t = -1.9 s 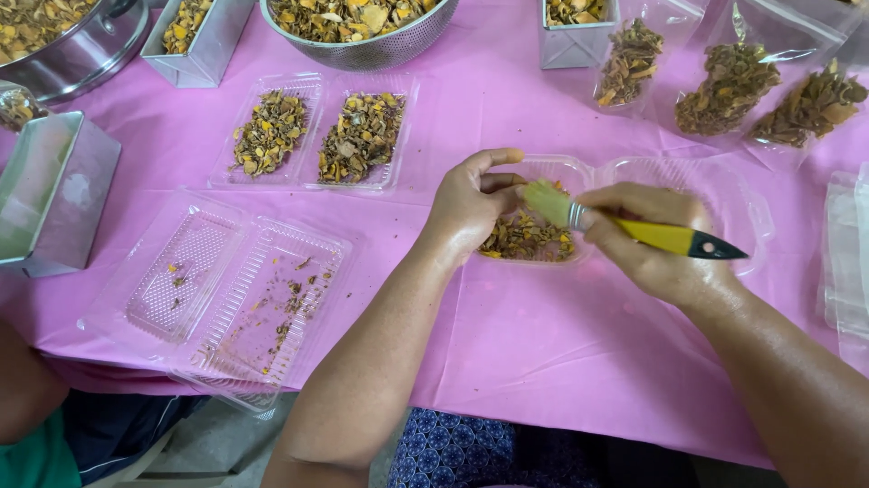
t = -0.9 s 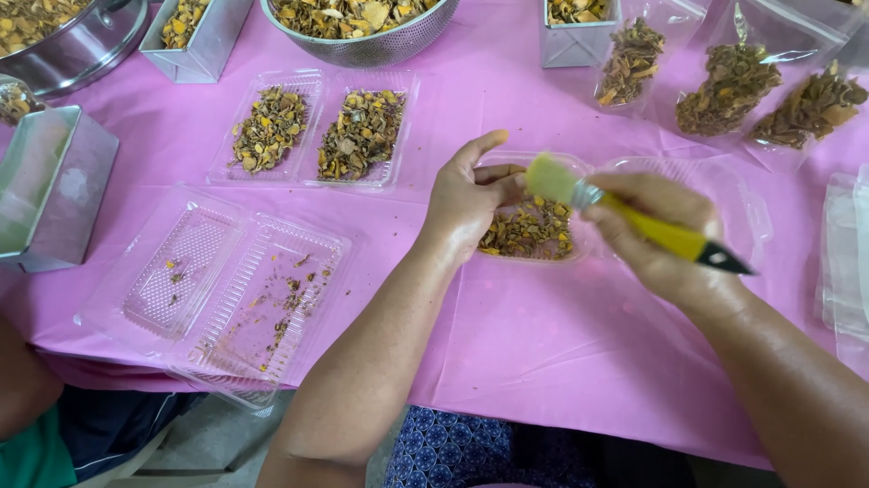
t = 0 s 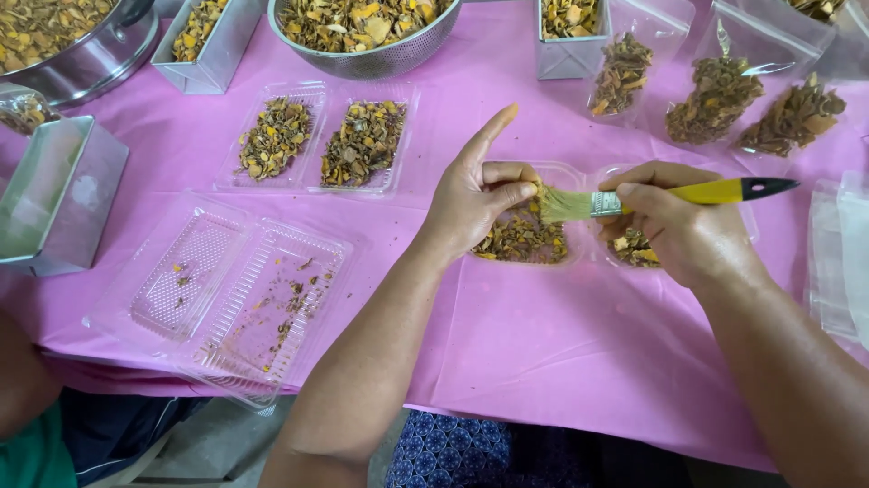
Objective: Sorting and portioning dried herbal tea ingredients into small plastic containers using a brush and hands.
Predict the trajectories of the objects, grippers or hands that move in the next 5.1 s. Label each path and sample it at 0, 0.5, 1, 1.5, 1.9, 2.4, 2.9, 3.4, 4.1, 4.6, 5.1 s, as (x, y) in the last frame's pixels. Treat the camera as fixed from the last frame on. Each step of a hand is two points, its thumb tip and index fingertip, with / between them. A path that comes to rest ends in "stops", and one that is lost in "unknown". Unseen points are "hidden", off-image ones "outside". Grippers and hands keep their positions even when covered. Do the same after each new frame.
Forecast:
yellow-handled paintbrush: (665, 197) (663, 187) (753, 149) (780, 142) (733, 146) (689, 162) (690, 165) (666, 205) (638, 222) (640, 235) (663, 223)
dried yellow-brown herb slice: (538, 188) (536, 185) (579, 186) hidden hidden hidden hidden hidden hidden hidden hidden
left hand: (531, 189)/(509, 109) (526, 186)/(500, 106) (582, 187)/(585, 146) (638, 243)/(646, 223) (580, 191)/(619, 172) (518, 248)/(532, 238) (522, 226)/(511, 219) (521, 209)/(536, 200) (528, 211)/(539, 196) (530, 205)/(533, 189) (532, 197)/(530, 182)
right hand: (624, 187)/(610, 188) (618, 180)/(604, 183) (713, 126)/(700, 129) (745, 121)/(727, 125) (701, 129)/(695, 124) (659, 148)/(661, 140) (663, 150)/(661, 140) (623, 186)/(613, 176) (601, 216)/(587, 220) (596, 223)/(584, 222) (611, 206)/(601, 197)

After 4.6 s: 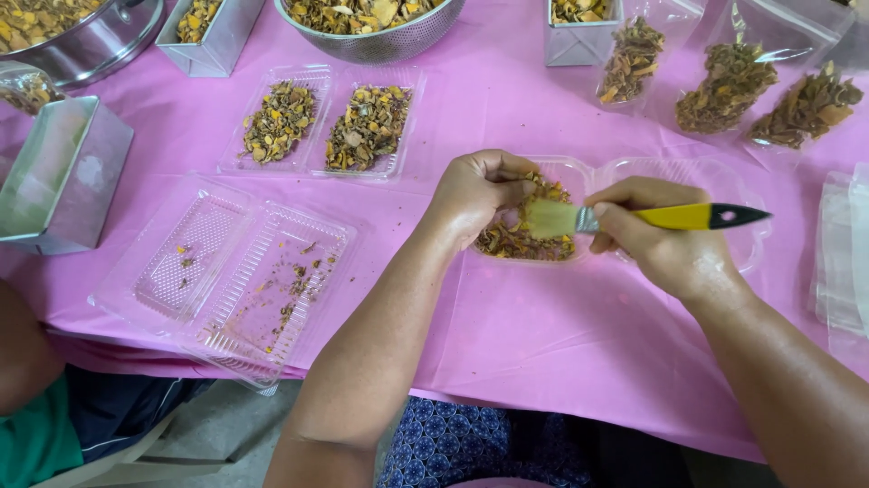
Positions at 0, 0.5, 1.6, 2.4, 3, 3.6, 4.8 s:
yellow-handled paintbrush: (645, 218) (669, 205) (690, 203) (674, 201) (651, 216) (781, 135) (741, 142)
dried yellow-brown herb slice: (535, 183) (538, 177) (550, 195) (545, 175) (533, 173) (597, 176) hidden
left hand: (534, 188)/(537, 173) (536, 180)/(535, 166) (529, 200)/(552, 138) (539, 174)/(526, 139) (527, 165)/(517, 147) (599, 174)/(594, 150) (556, 238)/(554, 220)
right hand: (601, 206)/(588, 205) (617, 187)/(607, 179) (636, 191)/(621, 188) (619, 181)/(610, 171) (600, 203)/(591, 199) (748, 109)/(729, 113) (716, 119)/(704, 125)

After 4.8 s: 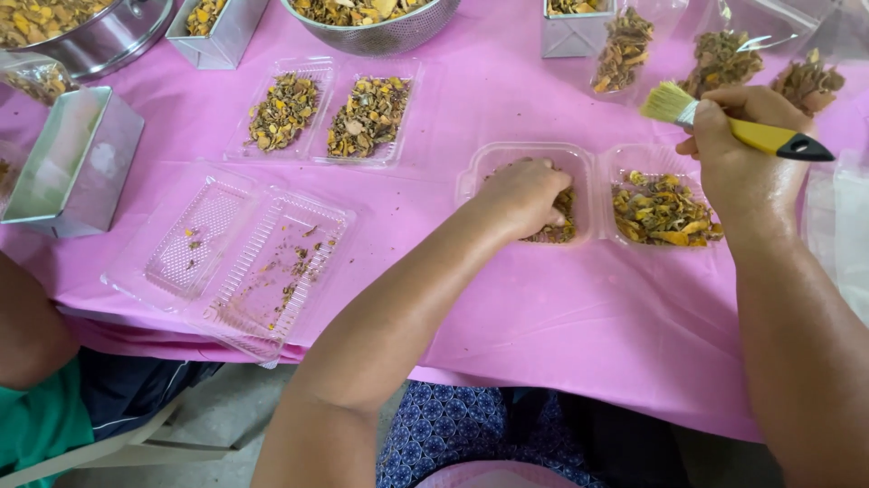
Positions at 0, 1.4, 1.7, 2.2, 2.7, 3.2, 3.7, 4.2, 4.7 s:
yellow-handled paintbrush: (733, 127) (730, 129) (729, 133) (718, 136) (676, 175) (668, 182) (672, 188) (659, 199) (637, 217)
left hand: (555, 224)/(552, 207) (526, 204)/(526, 212) (497, 225)/(526, 231) (517, 214)/(524, 216) (525, 193)/(540, 191) (542, 181)/(547, 176) (544, 180)/(545, 176) (541, 178)/(543, 174) (546, 163)/(545, 157)
right hand: (709, 105)/(697, 111) (703, 108)/(691, 112) (702, 111)/(691, 116) (690, 114)/(680, 114) (625, 158)/(616, 148) (620, 168)/(608, 165) (624, 174)/(611, 171) (603, 187)/(597, 171) (590, 198)/(580, 193)

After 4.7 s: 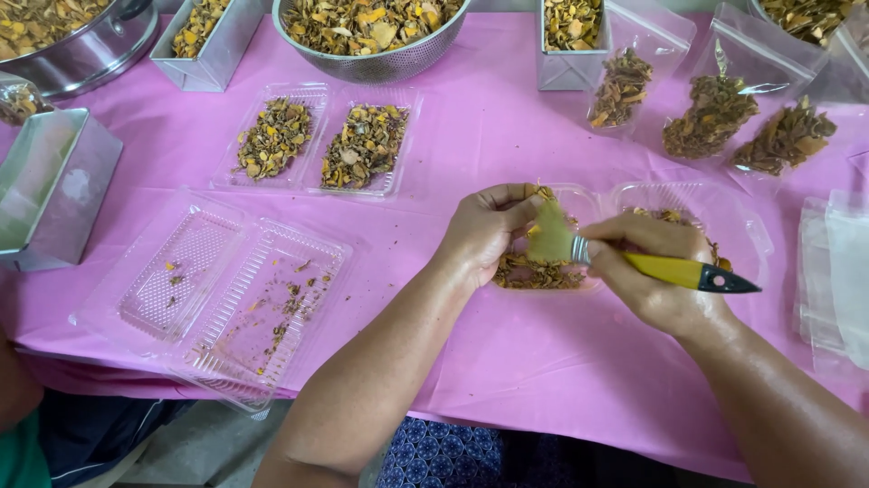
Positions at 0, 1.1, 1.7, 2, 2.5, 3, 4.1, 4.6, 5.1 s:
yellow-handled paintbrush: (641, 263) (675, 232) (671, 241) (652, 259) (698, 222) (788, 165) (760, 173) (753, 172) (745, 175)
dried yellow-brown herb slice: (545, 195) (548, 211) (538, 190) (543, 189) (552, 204) (637, 215) hidden hidden hidden
left hand: (544, 201)/(542, 194) (545, 212)/(553, 209) (540, 200)/(543, 189) (538, 193)/(538, 186) (549, 207)/(557, 202) (632, 218)/(637, 219) (523, 268)/(541, 262) (552, 270)/(536, 241) (519, 258)/(538, 263)
right hand: (592, 242)/(581, 236) (625, 218)/(612, 218) (619, 222)/(611, 202) (594, 233)/(590, 221) (652, 202)/(637, 198) (742, 139)/(735, 148) (718, 154)/(700, 156) (711, 154)/(696, 157) (706, 154)/(692, 157)

